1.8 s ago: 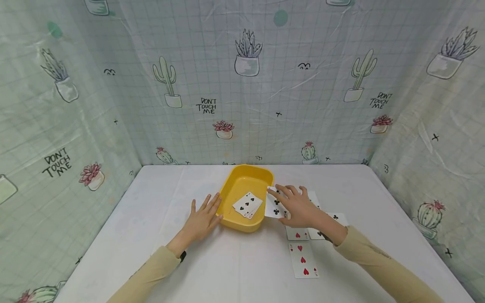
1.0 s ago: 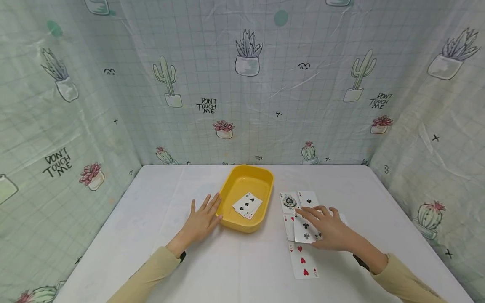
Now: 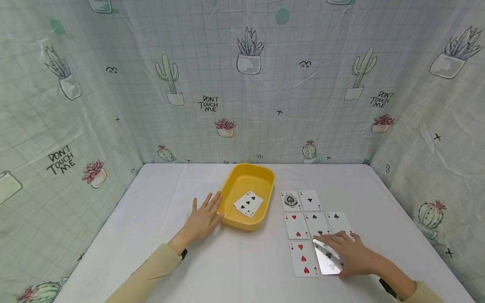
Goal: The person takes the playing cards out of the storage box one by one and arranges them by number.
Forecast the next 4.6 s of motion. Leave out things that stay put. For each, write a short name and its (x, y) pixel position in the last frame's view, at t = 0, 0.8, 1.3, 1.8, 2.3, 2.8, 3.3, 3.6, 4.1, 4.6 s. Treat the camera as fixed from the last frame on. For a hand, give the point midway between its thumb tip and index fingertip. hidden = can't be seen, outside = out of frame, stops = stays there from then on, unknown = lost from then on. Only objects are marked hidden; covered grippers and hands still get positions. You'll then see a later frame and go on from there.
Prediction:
right hand: (324, 257) (324, 260) (318, 250) (296, 219) (277, 203) (260, 195) (245, 195) (242, 197) (238, 203) (240, 204)

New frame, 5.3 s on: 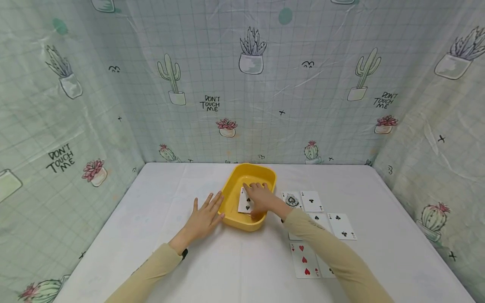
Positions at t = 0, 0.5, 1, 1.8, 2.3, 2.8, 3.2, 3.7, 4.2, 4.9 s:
three of spades playing card: (248, 200) (250, 196) (257, 191) (279, 202) (302, 214) (322, 228) (336, 244) (354, 258) stops
right hand: (244, 200) (247, 197) (255, 193) (278, 203) (302, 214) (323, 229) (337, 246) (353, 258) stops

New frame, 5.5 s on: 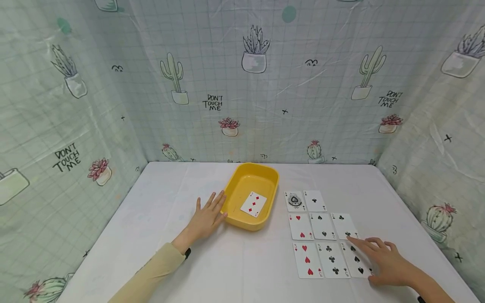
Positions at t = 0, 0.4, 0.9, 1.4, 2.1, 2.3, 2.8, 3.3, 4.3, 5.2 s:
right hand: (356, 258) (343, 234) (310, 202) (282, 188) (257, 188) (252, 192) (246, 202) (246, 207) (250, 209) (250, 196)

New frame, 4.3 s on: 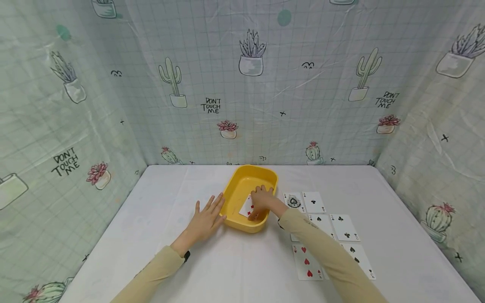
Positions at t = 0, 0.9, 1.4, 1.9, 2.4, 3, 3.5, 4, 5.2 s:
three of diamonds playing card: (251, 207) (254, 196) (251, 213) (251, 213) (250, 214) (251, 214) (250, 212) (253, 202) (292, 203)
right hand: (249, 210) (249, 197) (258, 190) (250, 202) (245, 211) (247, 213) (246, 214) (244, 203) (286, 203)

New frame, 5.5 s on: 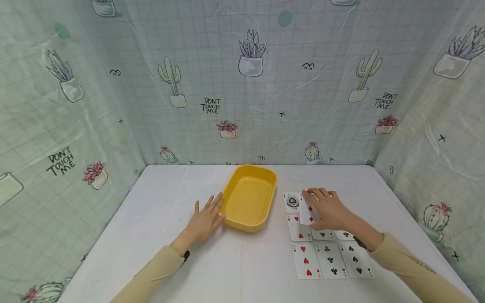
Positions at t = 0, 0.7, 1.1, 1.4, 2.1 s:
three of diamonds playing card: (310, 210) (355, 230) (375, 245) (381, 254) (380, 258)
right hand: (305, 210) (351, 229) (371, 247) (376, 258) (375, 260)

